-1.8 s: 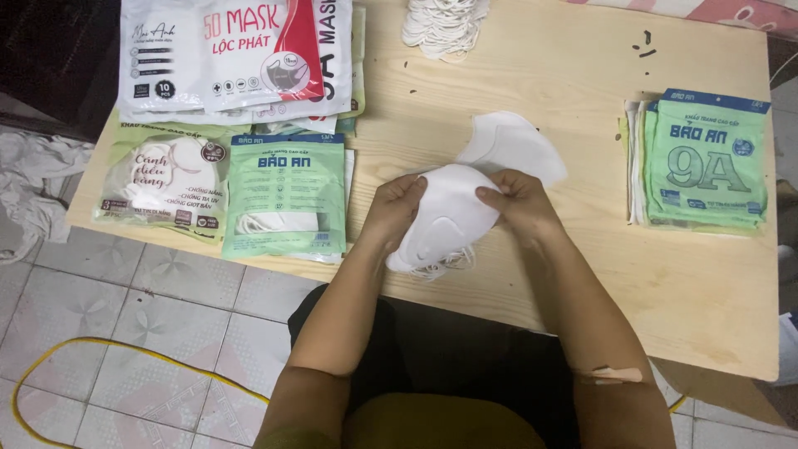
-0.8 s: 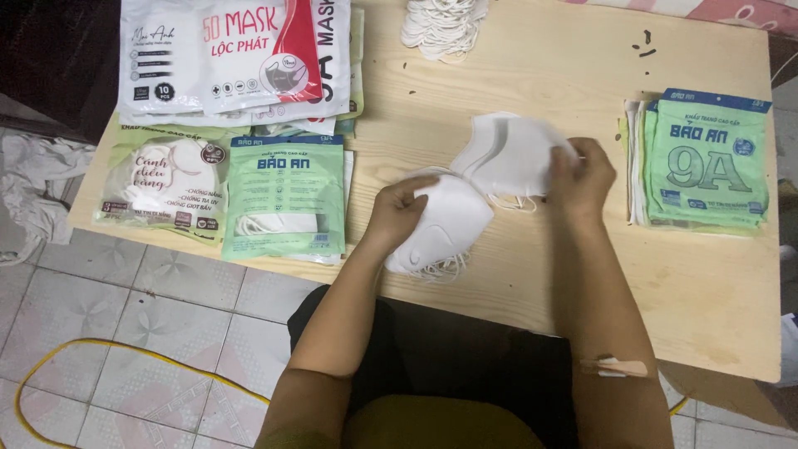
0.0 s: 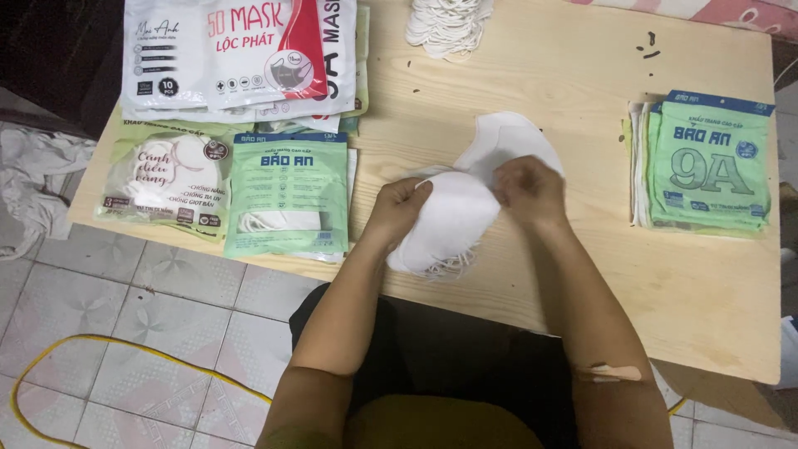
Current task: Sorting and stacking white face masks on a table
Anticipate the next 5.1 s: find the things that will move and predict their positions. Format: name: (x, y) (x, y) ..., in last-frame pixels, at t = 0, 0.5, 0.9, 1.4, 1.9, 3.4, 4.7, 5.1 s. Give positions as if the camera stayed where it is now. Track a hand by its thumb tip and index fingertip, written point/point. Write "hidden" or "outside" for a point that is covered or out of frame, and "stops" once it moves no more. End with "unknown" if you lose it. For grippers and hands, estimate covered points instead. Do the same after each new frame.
white face mask: (511, 143) (508, 153) (545, 140) (464, 205) hidden hidden hidden hidden
white face mask: hidden hidden (501, 137) (501, 137) (501, 137) (518, 178) (469, 215) (462, 213)
left hand: (432, 181)/(441, 188) (430, 186)/(431, 183) (427, 183)/(435, 179) (425, 175)/(439, 177) (418, 175)/(427, 173) (431, 182)/(440, 184) stops
right hand: (504, 171)/(498, 170) (522, 177)/(567, 143) (578, 138)/(588, 133) (483, 184)/(486, 183) (506, 159)/(499, 161) (520, 178)/(551, 139) (468, 184)/(470, 172) (473, 177)/(474, 180)

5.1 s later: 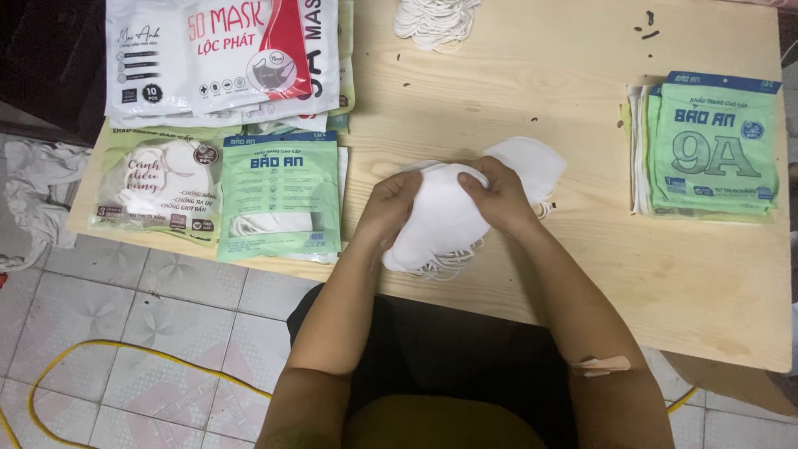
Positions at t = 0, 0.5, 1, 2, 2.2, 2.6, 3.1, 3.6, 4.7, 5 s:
stack of white face masks: (436, 220) (444, 218) (445, 218) (438, 219) (440, 216) (442, 213) (421, 169) (389, 159) (434, 185) (430, 184)
pile of white face masks: hidden hidden hidden hidden hidden hidden (429, 245) (462, 195) (440, 151) (440, 151)
white face mask: (529, 167) (515, 174) (522, 162) (445, 206) (454, 193) (462, 200) hidden hidden hidden hidden
left hand: (423, 175)/(434, 180) (422, 199)/(428, 173) (426, 200)/(438, 191) (419, 178)/(430, 184) (417, 168)/(424, 168) (414, 177)/(425, 173) (384, 154)/(385, 148) (346, 149)/(353, 143) (403, 167)/(412, 163) (402, 165)/(410, 161)
right hand: (465, 171)/(467, 174) (524, 172)/(549, 143) (540, 155)/(556, 140) (476, 179)/(473, 169) (510, 165)/(504, 158) (505, 169)/(500, 166) (457, 190)/(473, 172) (438, 251)/(415, 212) (520, 149)/(552, 95) (545, 127)/(558, 115)

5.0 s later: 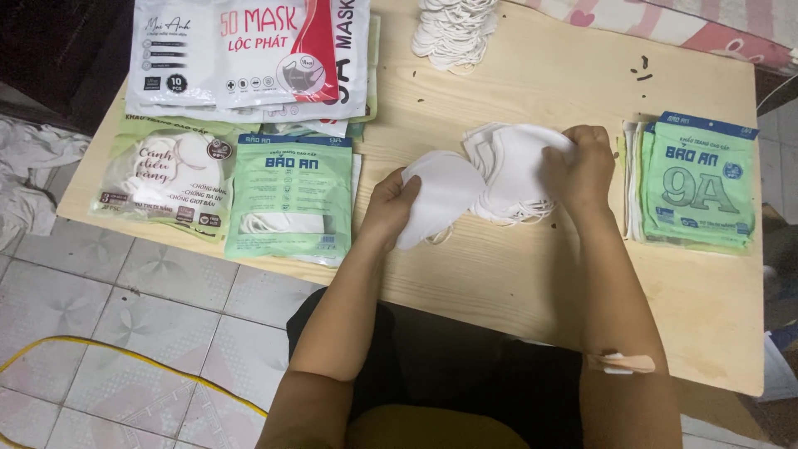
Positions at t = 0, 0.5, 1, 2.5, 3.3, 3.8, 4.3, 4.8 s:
stack of white face masks: (439, 197) (427, 174) (435, 197) (450, 203) (441, 204) (443, 203) (432, 195) (442, 201)
white face mask: (526, 165) (551, 159) (497, 201) (464, 200) hidden hidden hidden hidden
white face mask: hidden hidden hidden hidden (518, 169) (528, 171) (541, 185) (463, 203)
left hand: (413, 176)/(421, 173) (402, 173)/(409, 161) (418, 178)/(429, 175) (429, 178)/(435, 182) (425, 181)/(428, 177) (423, 181)/(425, 174) (414, 177)/(421, 173) (424, 169)/(435, 173)
right hand: (550, 151)/(563, 141) (599, 152)/(606, 148) (537, 175)/(546, 166) (509, 177)/(508, 179) (534, 161)/(547, 150) (561, 166)/(573, 157) (580, 167)/(599, 155) (506, 180)/(513, 170)

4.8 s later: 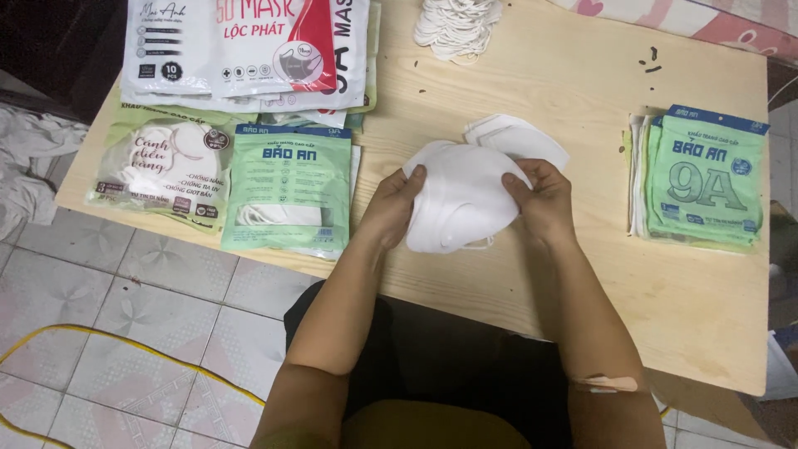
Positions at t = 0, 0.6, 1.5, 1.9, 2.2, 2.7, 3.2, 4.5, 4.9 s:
stack of white face masks: (443, 195) (438, 196) (445, 194) (445, 194) (443, 193) (435, 189) (445, 189) (444, 188) (427, 177)
white face mask: (464, 197) (483, 193) hidden hidden hidden hidden hidden hidden hidden
left hand: (424, 162)/(436, 166) (428, 171)/(434, 171) (420, 168)/(424, 164) (422, 168)/(425, 164) (419, 167)/(423, 164) (415, 166)/(419, 163) (414, 166)/(418, 164) (417, 164)/(421, 163) (399, 160)/(399, 154)
right hand: (508, 174)/(515, 163) (526, 166)/(528, 161) (534, 171)/(588, 132) (528, 179)/(584, 137) (536, 175)/(581, 136) (549, 151)/(553, 150) (515, 163)/(514, 156) (525, 158)/(530, 156) (472, 203)/(482, 178)

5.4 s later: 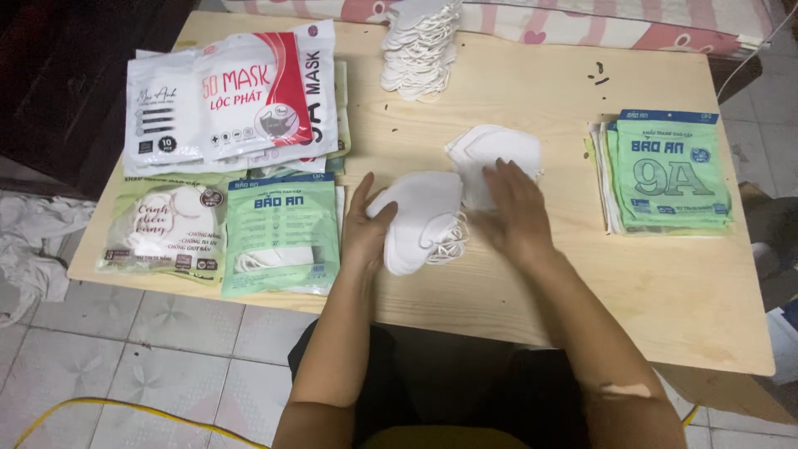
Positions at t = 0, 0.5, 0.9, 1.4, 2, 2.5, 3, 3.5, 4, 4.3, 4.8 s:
stack of white face masks: (419, 220) (454, 220) (459, 216) (459, 234) (457, 240) (457, 251) (433, 232) (430, 248) stops
left hand: (395, 203)/(368, 178) (404, 195)/(424, 198) (420, 208)/(435, 208) (424, 216)/(442, 222) (447, 224)/(450, 221) (446, 246)/(451, 230) (407, 196)/(411, 196) (408, 197)/(429, 214) stops
right hand: (473, 213)/(487, 170) (464, 234)/(469, 211) (458, 237)/(478, 205) (468, 249)/(472, 230) (481, 228)/(470, 217) (466, 250)/(469, 233) (433, 252)/(442, 239) (451, 260)/(445, 243) (452, 257)/(446, 239) (450, 255)/(438, 242) (458, 252)/(447, 230)

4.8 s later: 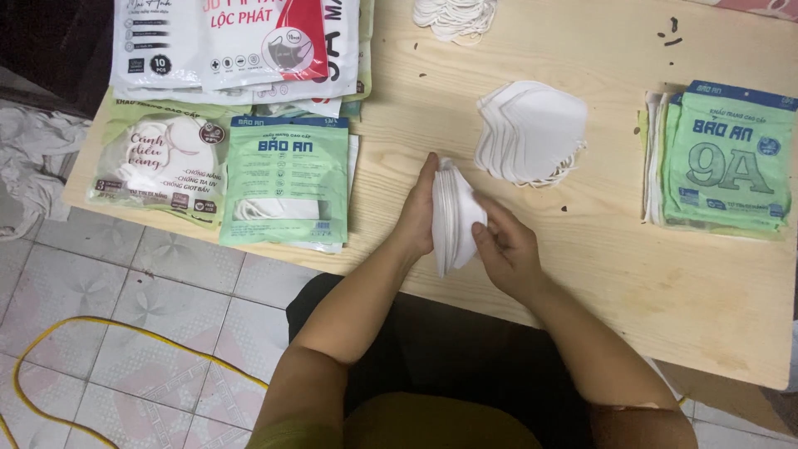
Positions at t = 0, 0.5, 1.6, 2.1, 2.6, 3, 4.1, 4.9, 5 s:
right hand: (481, 226)/(474, 199) (481, 230)/(481, 197) (451, 259)/(461, 211) (470, 238)/(462, 209) (464, 243)/(465, 204) (478, 231)/(475, 198) (469, 238)/(465, 206) stops

